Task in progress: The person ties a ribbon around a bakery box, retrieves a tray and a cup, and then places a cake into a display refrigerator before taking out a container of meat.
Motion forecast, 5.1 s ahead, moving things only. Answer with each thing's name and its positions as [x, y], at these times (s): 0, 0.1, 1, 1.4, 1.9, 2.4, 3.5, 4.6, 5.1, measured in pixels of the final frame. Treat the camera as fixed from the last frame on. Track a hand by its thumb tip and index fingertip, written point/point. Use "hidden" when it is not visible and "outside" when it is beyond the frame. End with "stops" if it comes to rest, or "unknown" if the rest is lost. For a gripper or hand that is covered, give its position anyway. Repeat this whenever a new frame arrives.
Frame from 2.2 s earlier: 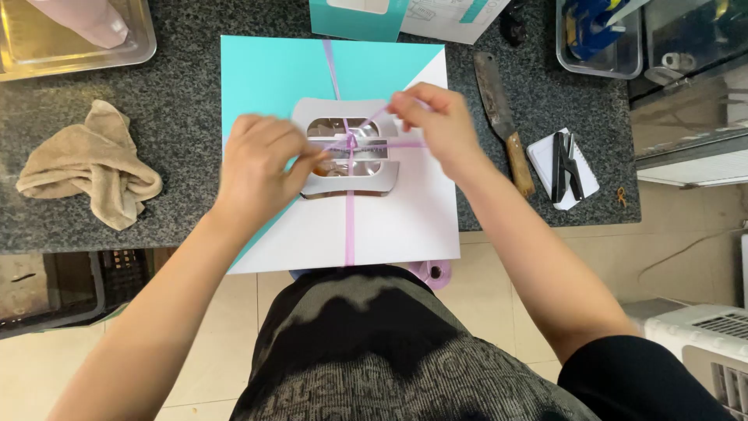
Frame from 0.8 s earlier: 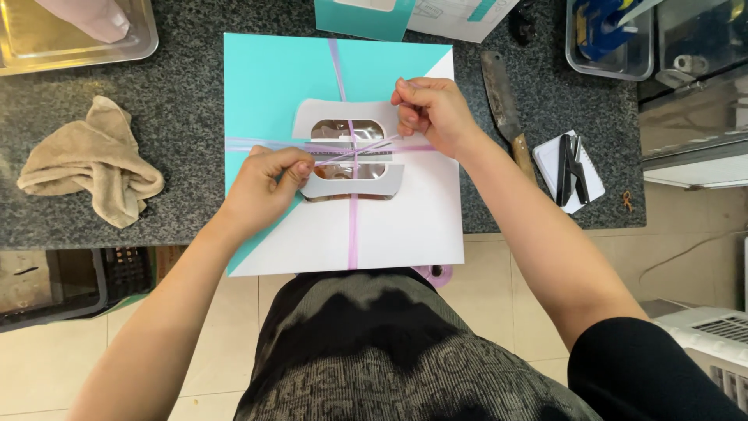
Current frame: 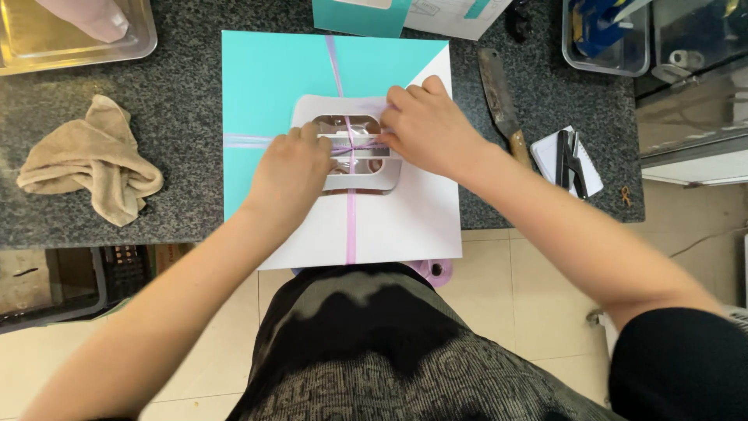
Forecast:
pink ribbon: [352, 147] [350, 147] [354, 144] [352, 145] [357, 150] [357, 152] [361, 159] stops
left hand: [331, 167]/[316, 154] [315, 167]/[302, 166] [329, 153]/[333, 162] [323, 154]/[325, 165] [319, 158]/[324, 172] [302, 270]/[294, 271] [295, 174]/[273, 131] [289, 176]/[284, 149] [317, 205]/[315, 188]
right hand: [382, 139]/[390, 125] [386, 147]/[405, 132] [382, 75]/[373, 94] [382, 80]/[375, 98] [400, 67]/[390, 86] outside [461, 130]/[481, 100] [432, 143]/[450, 116] [386, 163]/[383, 139]

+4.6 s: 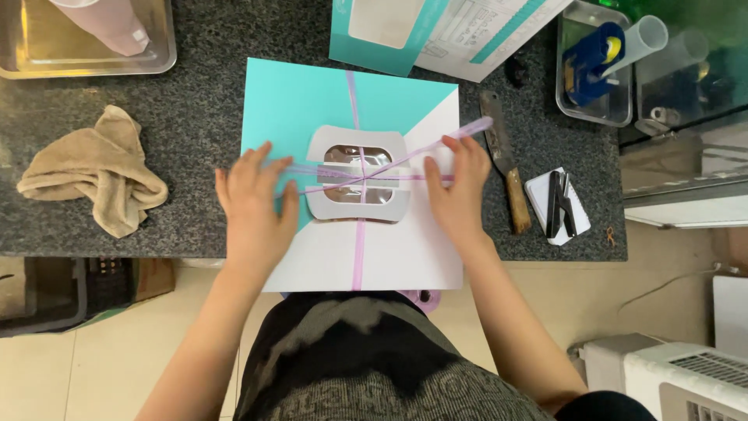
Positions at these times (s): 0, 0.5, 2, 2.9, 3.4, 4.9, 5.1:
pink ribbon: [363, 178] [363, 178] [349, 159] [345, 163] [356, 155] [361, 163] [366, 158]
square teal and white cake box: [354, 180] [354, 180] [337, 175] [354, 175] stops
left hand: [292, 188]/[288, 163] [317, 219]/[316, 202] [331, 187]/[321, 171] [351, 187]/[339, 178] [330, 151]/[334, 145] [347, 157]/[353, 145] [356, 152]/[366, 140]
right hand: [430, 165]/[447, 141] [385, 181]/[384, 158] [361, 151]/[358, 103] [367, 110]/[341, 99] [353, 98]/[345, 79] [377, 151]/[379, 144] [373, 116]/[356, 116]

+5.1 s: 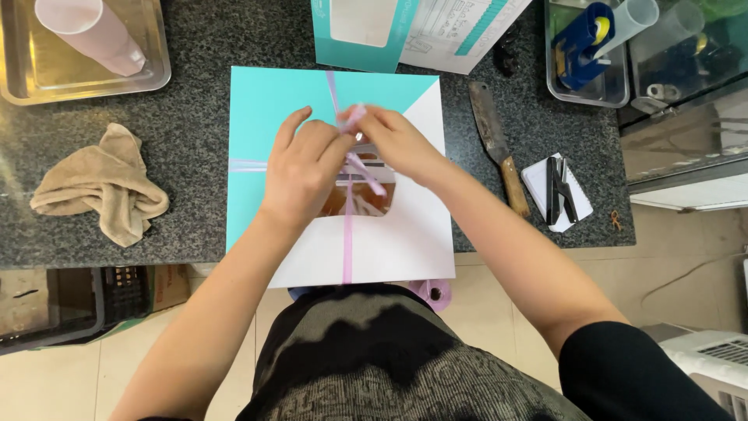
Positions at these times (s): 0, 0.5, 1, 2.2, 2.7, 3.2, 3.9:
left hand: [341, 151]/[349, 139] [332, 146]/[336, 141] [347, 204]/[338, 206] [291, 172]/[310, 180] [354, 184]/[357, 189] [358, 197]/[356, 196] [346, 166]/[345, 155]
right hand: [357, 115]/[342, 116] [341, 126]/[334, 129] [350, 103]/[354, 105] [380, 92]/[380, 74] [356, 155]/[356, 152] [365, 141]/[365, 140] [350, 155]/[347, 157]

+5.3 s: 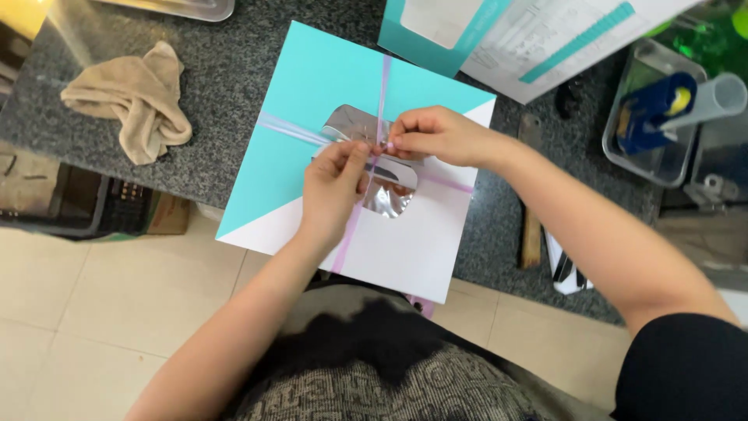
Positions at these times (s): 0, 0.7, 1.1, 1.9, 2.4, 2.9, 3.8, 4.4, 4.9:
pink ribbon: [379, 150] [373, 142] [366, 139] [359, 129] [357, 129] [360, 133] [356, 132] [364, 119] [360, 132]
left hand: [362, 147]/[373, 153] [382, 148]/[382, 138] [370, 141]/[382, 145] [356, 132]/[357, 139] [358, 132]/[346, 138] [353, 132]/[348, 139] [354, 133]/[353, 130] [358, 133]/[357, 124] [367, 140]/[351, 120]
right hand: [396, 144]/[398, 154] [385, 143]/[370, 145] [378, 141]/[366, 141] [367, 129]/[357, 125] [364, 133]/[368, 127] [363, 139]/[367, 130] [369, 137]/[364, 131] [370, 114]/[359, 126] [366, 120]/[363, 126]

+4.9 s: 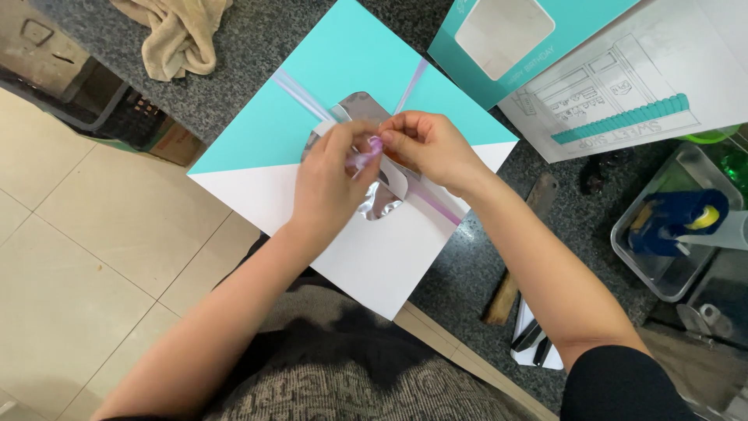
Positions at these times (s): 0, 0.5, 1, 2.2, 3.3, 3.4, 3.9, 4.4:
pink ribbon: [375, 145] [377, 155] [386, 161] [388, 166] [392, 169] [392, 169] [392, 176] [403, 177]
left hand: [379, 157]/[373, 132] [377, 163]/[377, 161] [381, 180]/[374, 181] [385, 181]/[381, 174] [390, 176]/[388, 175] [388, 175]/[387, 174] [372, 173]/[375, 187] [390, 193]/[389, 178]
right hand: [384, 136]/[380, 140] [384, 147]/[379, 152] [393, 137]/[389, 142] [405, 148]/[403, 156] [387, 148]/[391, 154] [392, 146]/[394, 154] [399, 144]/[400, 150] [414, 196]/[429, 186]

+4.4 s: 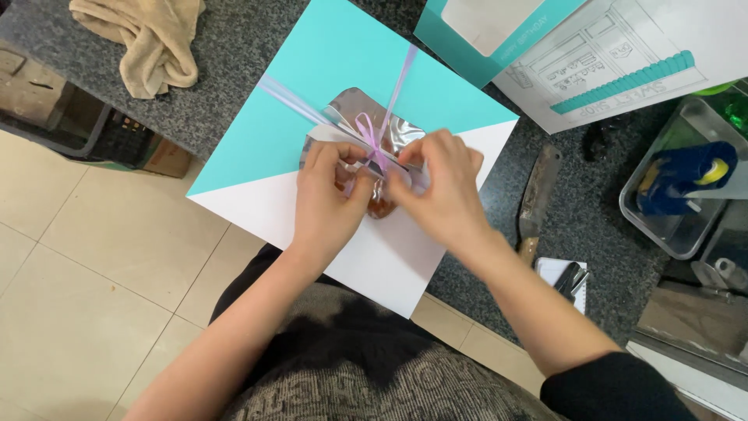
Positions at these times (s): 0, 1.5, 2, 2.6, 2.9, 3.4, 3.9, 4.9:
pink ribbon: [376, 154] [370, 138] [366, 139] [365, 146] [369, 142] [366, 138] [362, 143] [350, 140]
square teal and white cake box: [356, 153] [356, 153] [356, 153] [356, 153] [356, 153] [356, 153] [356, 153] [337, 144]
left hand: [365, 173]/[361, 158] [374, 111]/[386, 86] [370, 113]/[359, 110] [379, 131]/[373, 127] [384, 128]/[382, 136] [384, 120]/[375, 132] [385, 122]/[379, 131] [383, 137]/[364, 126]
right hand: [391, 173]/[405, 160] [360, 190]/[372, 193] [374, 168]/[382, 170] [361, 150]/[364, 154] [364, 148]/[363, 151] [363, 154]/[357, 148] [355, 158]/[349, 157] [415, 221]/[412, 214]

